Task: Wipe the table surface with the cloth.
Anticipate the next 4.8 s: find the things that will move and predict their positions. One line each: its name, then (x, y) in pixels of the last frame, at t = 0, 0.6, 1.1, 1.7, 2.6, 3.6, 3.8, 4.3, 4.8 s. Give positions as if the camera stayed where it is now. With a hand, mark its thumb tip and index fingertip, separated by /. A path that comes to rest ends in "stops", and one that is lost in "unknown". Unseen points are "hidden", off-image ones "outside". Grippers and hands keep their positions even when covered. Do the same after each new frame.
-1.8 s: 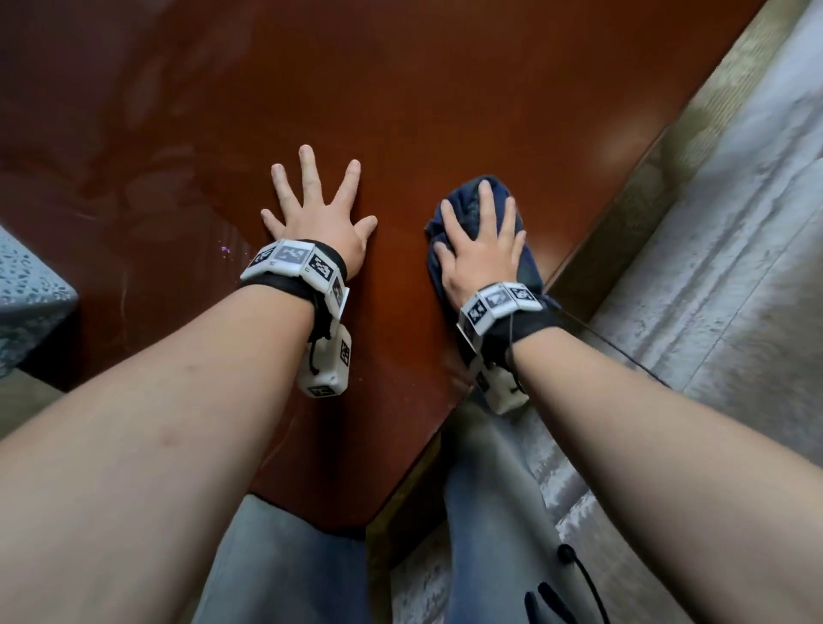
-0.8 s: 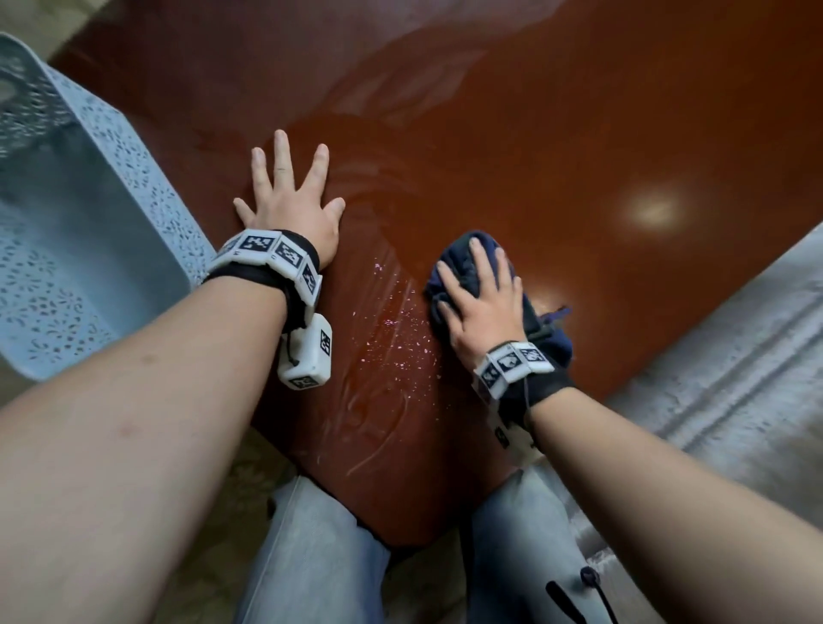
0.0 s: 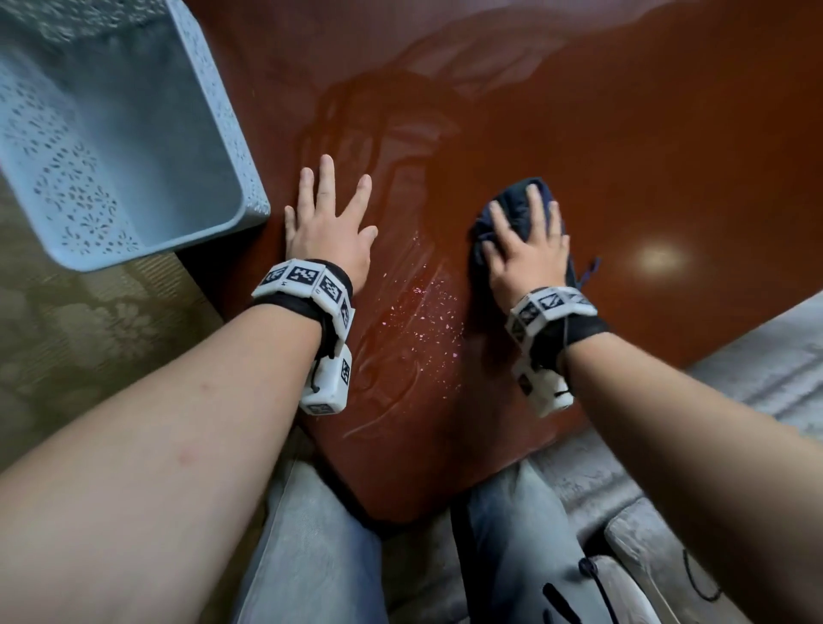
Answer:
dark blue cloth: (521, 238) (469, 266) (445, 273) (458, 324) (538, 382) (464, 400) (493, 356) (395, 317) (381, 226)
left hand: (372, 224)/(363, 173) (330, 282)/(318, 231) (327, 289)/(311, 238) (333, 291)/(319, 239) (355, 373)/(335, 329) (321, 321)/(302, 267) (323, 319)/(304, 264) (320, 328)/(293, 265) (309, 340)/(281, 274)
right hand: (484, 241)/(491, 203) (426, 274)/(425, 234) (398, 294)/(388, 253) (415, 338)/(418, 302) (510, 368)/(524, 332) (430, 395)/(442, 358) (476, 331)/(498, 297) (344, 341)/(345, 302) (336, 237)/(346, 191)

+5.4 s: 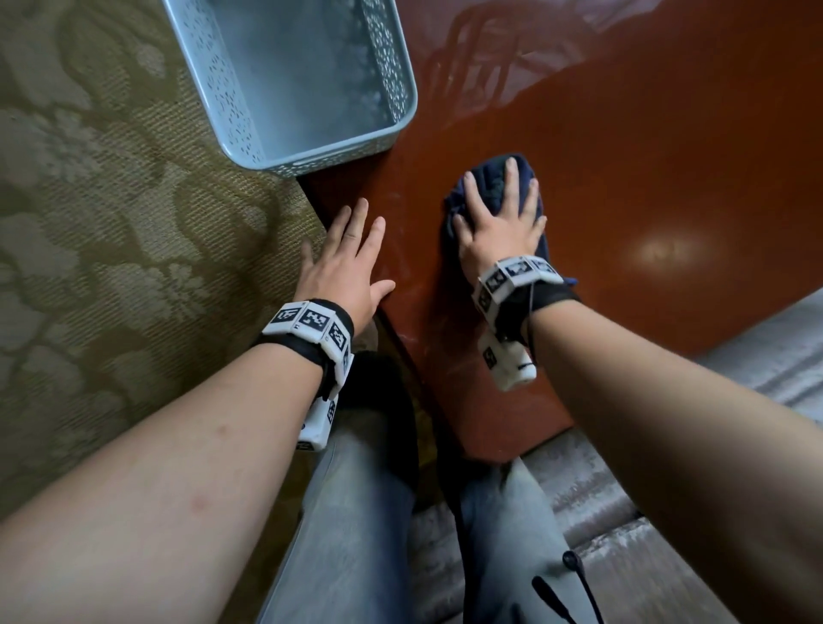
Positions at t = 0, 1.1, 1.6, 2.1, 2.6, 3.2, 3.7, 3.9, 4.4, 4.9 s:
dark blue cloth: (496, 212) (554, 392) (515, 387) (473, 341) (489, 373) (509, 399) (528, 356) (524, 299) (583, 288) (527, 203)
left hand: (391, 277)/(376, 213) (462, 273)/(457, 214) (476, 291)/(490, 232) (434, 267)/(469, 231) (434, 267)/(469, 229) (437, 274)/(463, 226) (455, 274)/(467, 212) (449, 271)/(445, 206) (469, 283)/(430, 212) (472, 278)/(428, 209)
right hand: (455, 214)/(466, 172) (521, 394)/(525, 360) (476, 374)/(489, 343) (444, 308)/(478, 288) (485, 338)/(521, 333) (516, 364)/(550, 361) (535, 322)/(569, 310) (485, 280)/(512, 246) (577, 250)/(613, 225) (501, 185)/(511, 142)

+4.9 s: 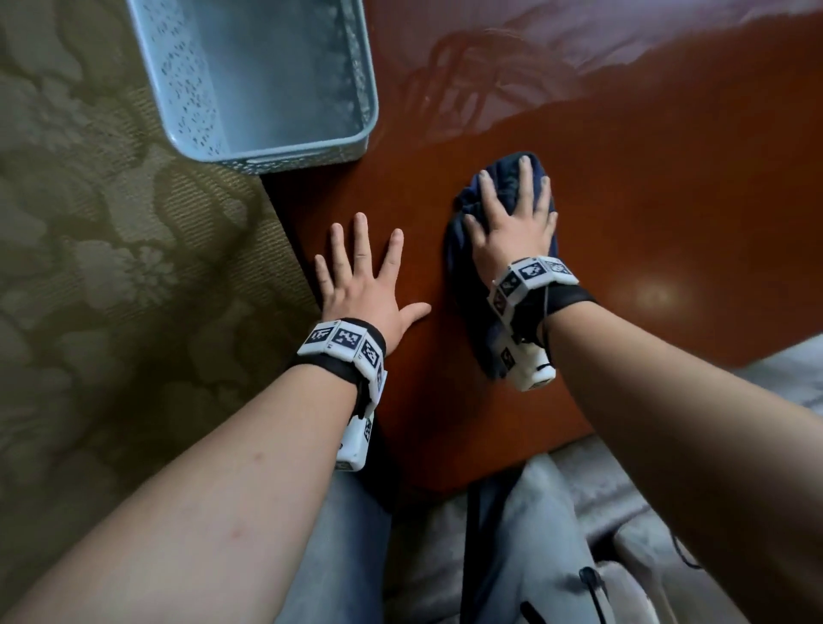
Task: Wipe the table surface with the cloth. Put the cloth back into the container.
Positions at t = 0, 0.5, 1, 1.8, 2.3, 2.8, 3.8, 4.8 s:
dark blue cloth: (495, 232) (422, 213) (376, 237) (473, 283) (601, 167) (547, 111) (451, 414) hidden
left hand: (431, 300)/(394, 225) (435, 314)/(355, 280) (423, 370)/(333, 350) (438, 361)/(348, 319) (495, 278)/(405, 228) (485, 243)/(422, 190) (355, 407)/(347, 354) unknown
right hand: (469, 210)/(485, 169) (389, 253)/(369, 207) (341, 271)/(320, 228) (445, 321)/(421, 285) (590, 128)/(602, 82) (509, 140)/(496, 97) (400, 425)/(404, 391) unknown

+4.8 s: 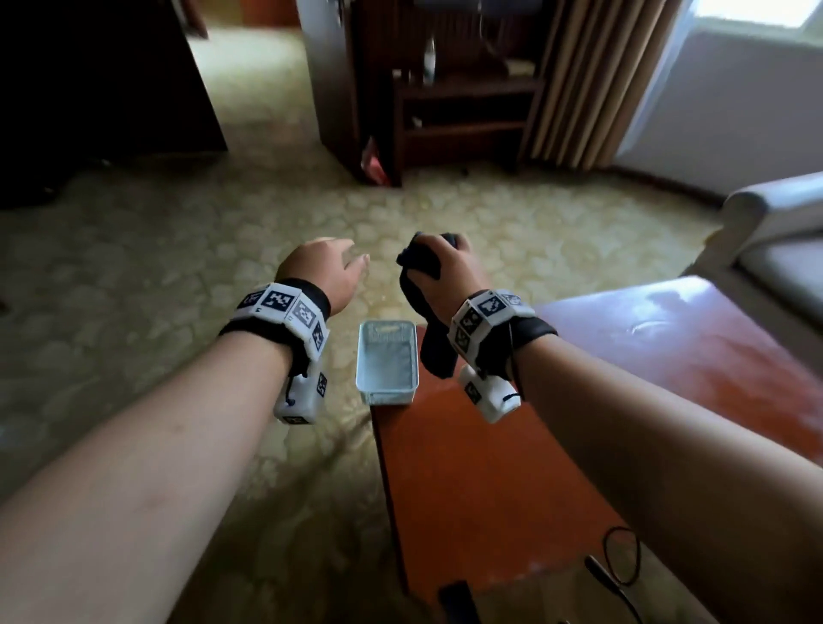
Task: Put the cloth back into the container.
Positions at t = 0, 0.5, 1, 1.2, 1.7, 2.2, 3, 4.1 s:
dark blue cloth: (431, 293) (372, 187) (178, 116) (177, 91) (179, 28) outside (509, 60) (396, 301)
left hand: (366, 252)/(349, 240) (269, 114)/(250, 104) (64, 35)/(62, 27) (74, 27)/(71, 21) outside outside (531, 8)/(545, 24) (439, 289)/(452, 306)
right hand: (410, 271)/(411, 248) (338, 127)/(361, 35) (145, 54)/(179, 8) (146, 36)/outside outside outside (525, 34)/(546, 27) (400, 305)/(391, 315)

